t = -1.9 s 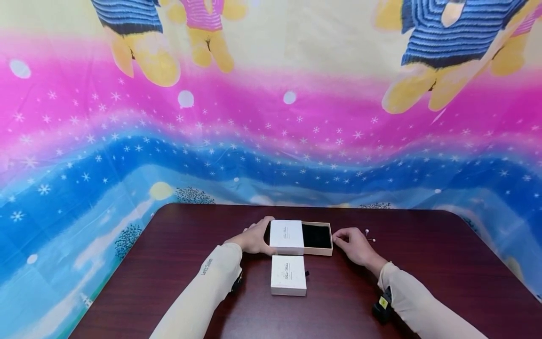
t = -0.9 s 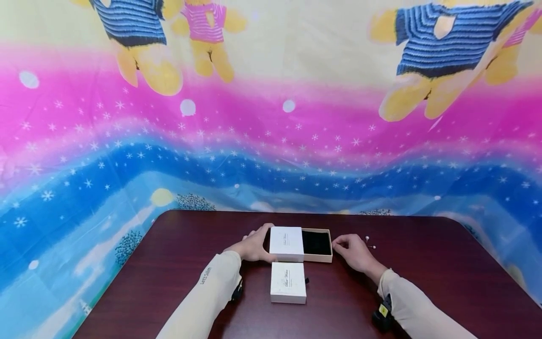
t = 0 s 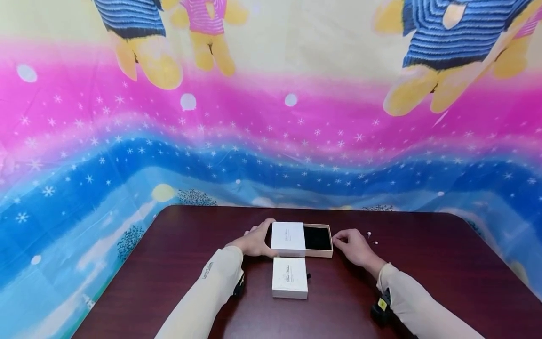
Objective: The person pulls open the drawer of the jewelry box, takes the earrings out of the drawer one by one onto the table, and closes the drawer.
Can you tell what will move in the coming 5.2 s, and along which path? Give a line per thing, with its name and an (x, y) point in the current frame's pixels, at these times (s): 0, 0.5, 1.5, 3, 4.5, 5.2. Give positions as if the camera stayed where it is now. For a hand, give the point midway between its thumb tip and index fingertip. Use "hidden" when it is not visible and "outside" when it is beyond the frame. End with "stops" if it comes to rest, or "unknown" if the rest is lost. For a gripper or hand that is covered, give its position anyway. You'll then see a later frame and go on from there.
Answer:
right hand: (335, 241) (335, 242) (329, 241) (324, 241) (320, 241) (319, 241)

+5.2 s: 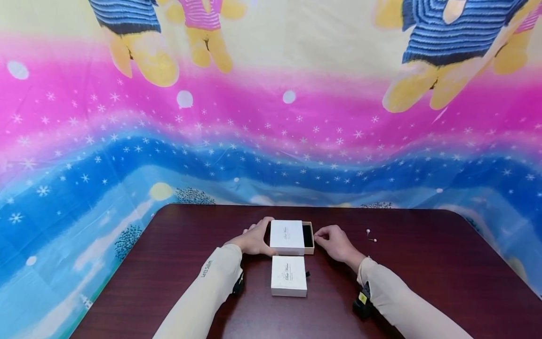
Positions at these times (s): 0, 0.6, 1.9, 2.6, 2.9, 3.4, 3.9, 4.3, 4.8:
right hand: (317, 239) (314, 239) (309, 239) stops

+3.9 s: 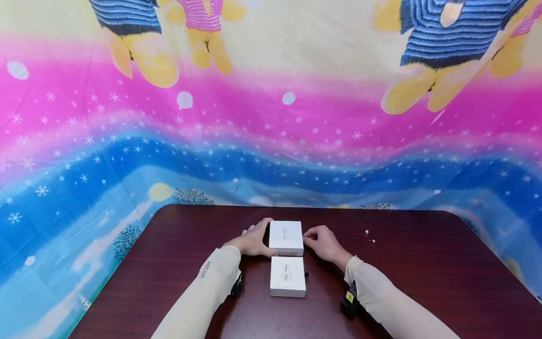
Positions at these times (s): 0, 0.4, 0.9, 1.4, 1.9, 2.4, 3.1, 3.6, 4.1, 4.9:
left hand: (278, 236) (278, 236) (278, 237) (278, 235) (274, 236) (273, 236) (270, 236) (267, 242) (265, 245) (268, 252)
right hand: (305, 240) (306, 240) (306, 240) (309, 241) (313, 242) (316, 242) (320, 246) (322, 250) (323, 258) (319, 272)

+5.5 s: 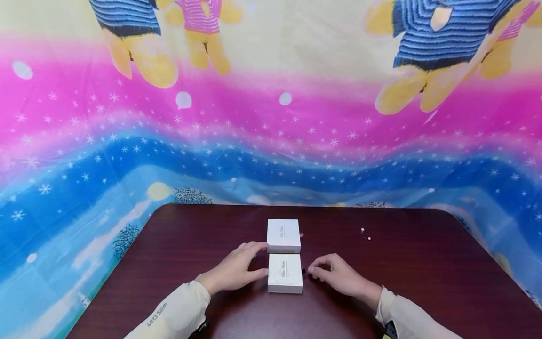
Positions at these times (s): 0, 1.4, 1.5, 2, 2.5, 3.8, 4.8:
left hand: (272, 259) (279, 275) stops

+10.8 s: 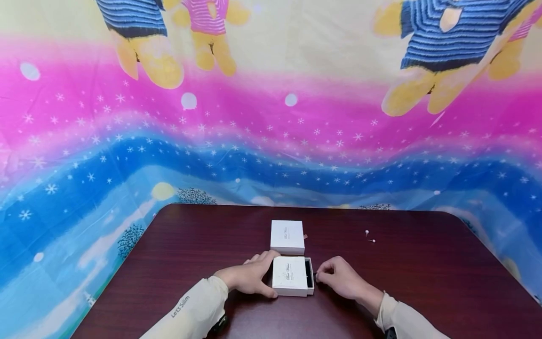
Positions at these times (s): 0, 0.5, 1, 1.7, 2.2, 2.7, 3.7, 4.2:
white jewelry box drawer with black pull tab: (309, 276) (309, 275) (310, 275) (312, 275) (313, 275) (316, 275) (320, 277) (322, 278)
right hand: (320, 281) (321, 280) (323, 281) (326, 281) (329, 280) (333, 281) (342, 282) (346, 282)

